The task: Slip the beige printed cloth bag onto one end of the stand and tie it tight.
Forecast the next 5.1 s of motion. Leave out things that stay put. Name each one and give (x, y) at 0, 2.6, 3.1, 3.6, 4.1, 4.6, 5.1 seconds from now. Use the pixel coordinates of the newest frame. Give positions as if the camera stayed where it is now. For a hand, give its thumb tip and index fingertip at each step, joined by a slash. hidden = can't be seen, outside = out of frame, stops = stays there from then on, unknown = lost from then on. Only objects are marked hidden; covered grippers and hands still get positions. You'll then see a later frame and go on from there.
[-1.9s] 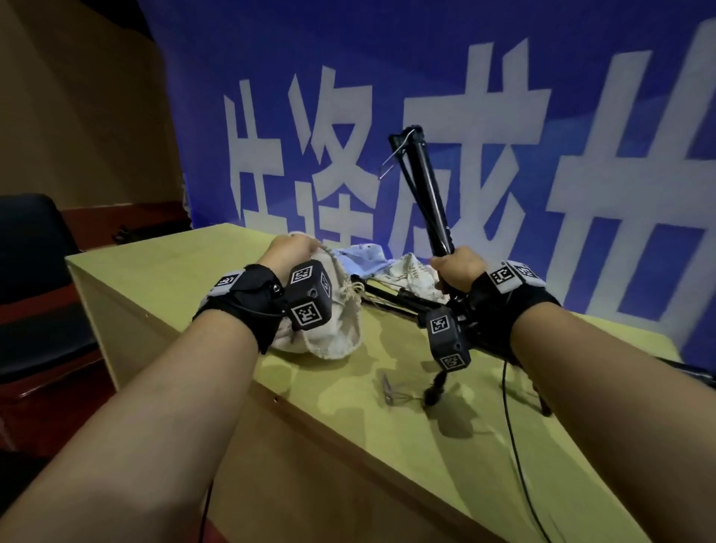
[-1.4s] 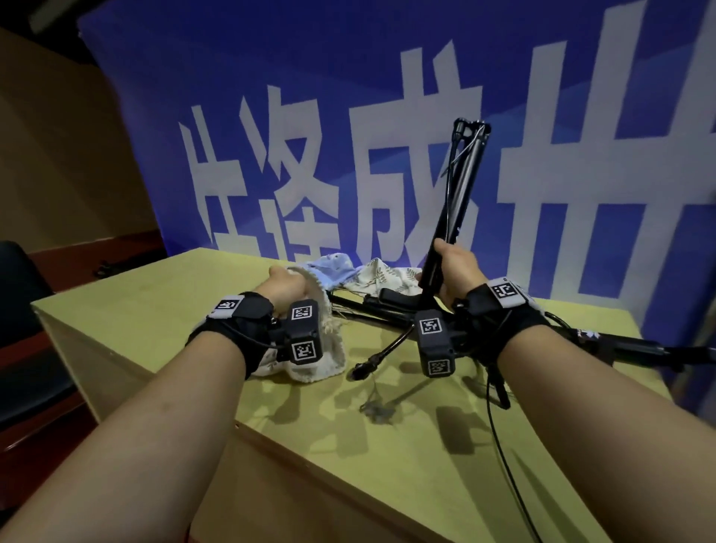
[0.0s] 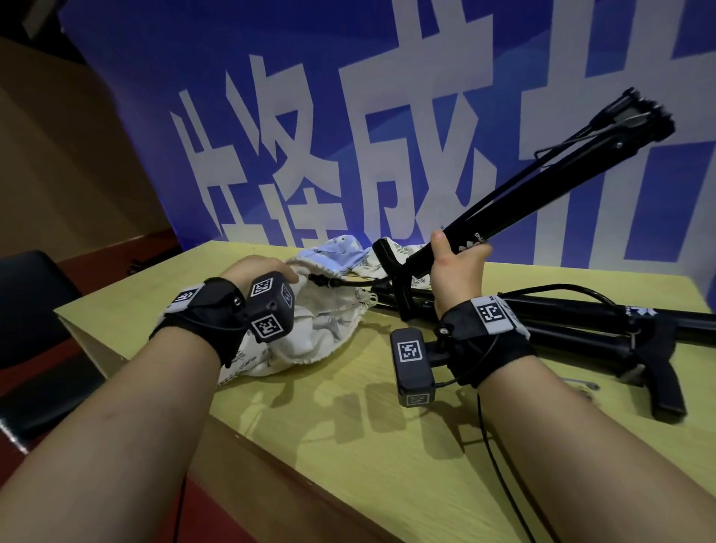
black pump-like stand: (520, 199) (356, 273) (326, 243) (285, 257) (270, 238) (250, 253) (223, 243)
beige leaf-print drawstring bag: (313, 319) (311, 305) (289, 306) (260, 308) (266, 339) (280, 330) (260, 310)
left hand: (299, 273)/(295, 280) (312, 225)/(320, 239) unknown
right hand: (437, 231)/(457, 237) (380, 239)/(381, 247) (343, 219)/(354, 216) (268, 260)/(279, 245) (243, 251)/(262, 225) (278, 324)/(318, 295) (269, 258)/(263, 289)

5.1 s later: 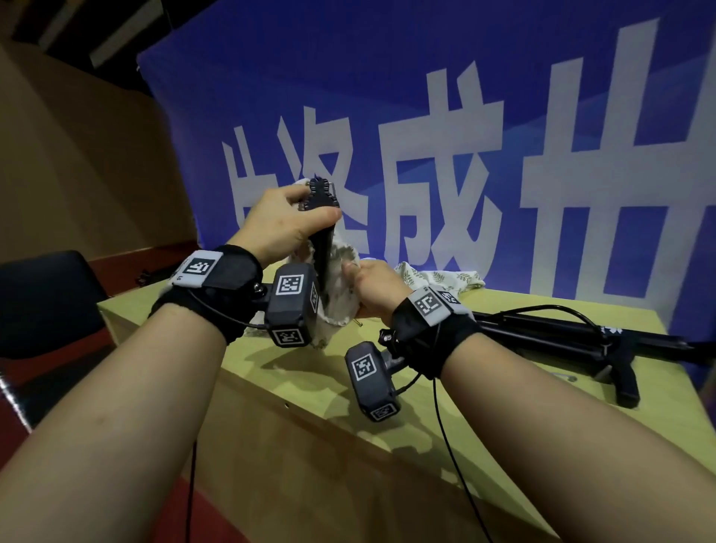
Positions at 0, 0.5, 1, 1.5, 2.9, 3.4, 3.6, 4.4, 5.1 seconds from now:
black pump-like stand: (321, 246) (305, 245) (290, 232) (294, 243) (365, 253) (373, 247) (383, 246) (409, 236) (423, 236)
beige leaf-print drawstring bag: (336, 297) (326, 322) (326, 312) (333, 315) (375, 308) (386, 315) (391, 314) (390, 304) (398, 309)
left hand: (338, 208)/(334, 202) (326, 218)/(308, 210) (294, 188)/(281, 192) (292, 201)/(283, 203) (382, 227)/(368, 228) (401, 208)/(385, 221) (411, 212)/(391, 226) (405, 168)/(399, 209) (435, 199)/(416, 213)
right hand: (340, 262)/(336, 283) (363, 248)/(354, 264) (370, 309)/(359, 310) (375, 312)/(375, 322) (412, 189)/(417, 197) (450, 203)/(426, 204) (441, 192)/(454, 205) (413, 184)/(447, 172) (424, 197)/(456, 193)

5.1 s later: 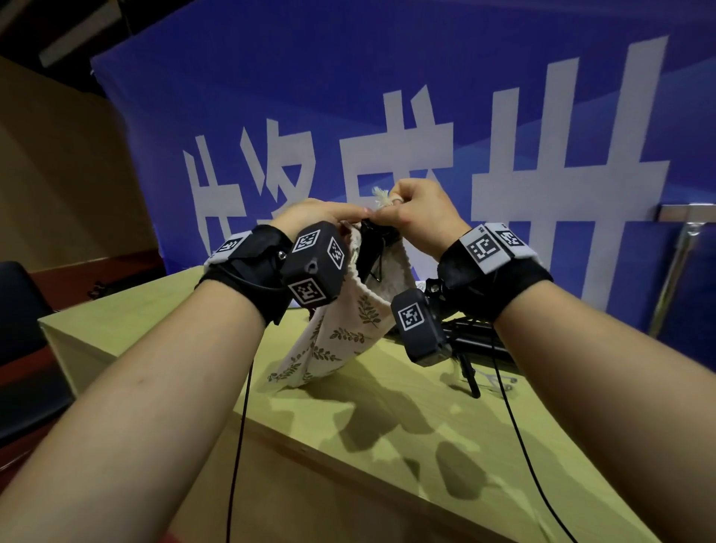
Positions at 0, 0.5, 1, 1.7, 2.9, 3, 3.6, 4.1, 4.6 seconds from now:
black pump-like stand: (370, 249) (391, 238) (394, 237) (392, 259) (399, 193) (419, 166) outside outside outside
beige leaf-print drawstring bag: (347, 319) (368, 320) (373, 327) (346, 329) (385, 315) (416, 300) outside outside outside
left hand: (380, 214)/(365, 227) (380, 239)/(388, 218) (397, 223)/(383, 237) (384, 238)/(387, 245) (396, 166)/(394, 178) (411, 133)/(408, 145) outside outside outside
right hand: (370, 212)/(397, 209) (370, 252)/(394, 235) (398, 248)/(408, 236) (419, 219)/(418, 212) (425, 152)/(419, 165) (447, 124)/(442, 139) outside outside outside

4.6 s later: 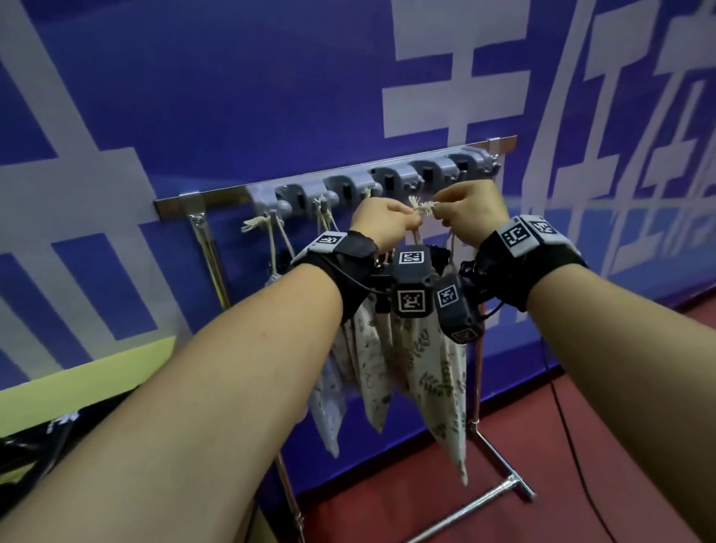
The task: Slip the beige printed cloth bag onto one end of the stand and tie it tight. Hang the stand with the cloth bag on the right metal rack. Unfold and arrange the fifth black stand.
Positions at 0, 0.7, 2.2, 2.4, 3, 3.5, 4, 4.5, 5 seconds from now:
beige leaf-print drawstring bag: (434, 364) (439, 315) hidden hidden hidden hidden hidden hidden hidden
black pump-like stand with hose and nozzles: (1, 461) (1, 461) (1, 461) outside outside outside outside outside outside
left hand: (423, 221)/(423, 224) (398, 187)/(392, 188) outside outside outside outside outside outside outside
right hand: (434, 205)/(429, 200) (428, 184)/(424, 179) outside outside outside outside outside outside outside

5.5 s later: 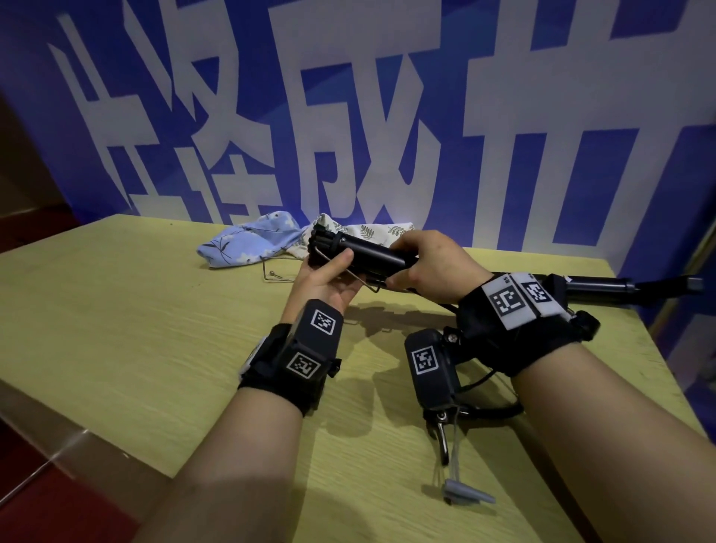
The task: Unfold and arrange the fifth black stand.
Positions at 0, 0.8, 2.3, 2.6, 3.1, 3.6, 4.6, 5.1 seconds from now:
black pump-like stand with hose and nozzles: (386, 262) (358, 268) (291, 253) (273, 247) (260, 250) (256, 253) (259, 249) (263, 246)
left hand: (350, 255)/(341, 237) (326, 247)/(326, 249) (339, 247)/(343, 241) (359, 266)/(358, 245) (353, 262)/(355, 254) (352, 263)/(353, 257) (360, 266)/(364, 250) (359, 262)/(356, 262)
right hand: (386, 277)/(383, 252) (398, 238)/(398, 242) (394, 236)/(388, 241) (375, 237)/(378, 256) (371, 249)/(372, 265) (370, 250)/(371, 270) (380, 255)/(393, 269) (360, 265)/(383, 274)

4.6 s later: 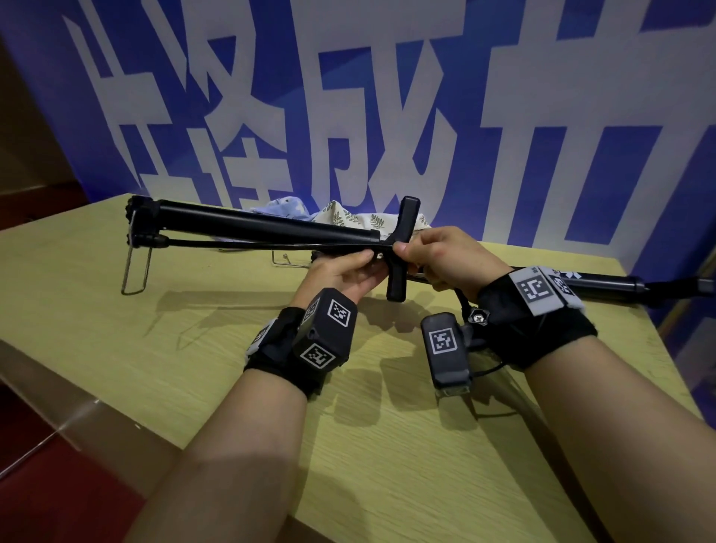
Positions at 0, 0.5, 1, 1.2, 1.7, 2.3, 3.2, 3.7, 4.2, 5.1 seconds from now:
black pump-like stand with hose and nozzles: (274, 231) (277, 228) (216, 258) (235, 269) (229, 279) (179, 274) (164, 263) (157, 258) (153, 258) (166, 263)
left hand: (372, 253)/(377, 237) (371, 249)/(368, 250) (300, 242)/(302, 246) (292, 258)/(290, 265) (350, 237)/(359, 253) (303, 277)/(299, 262) unknown
right hand: (393, 243)/(405, 258) (373, 251)/(395, 262) (372, 265)/(363, 255) (357, 254)/(347, 275) (358, 241)/(343, 275) (306, 248)/(295, 289) unknown

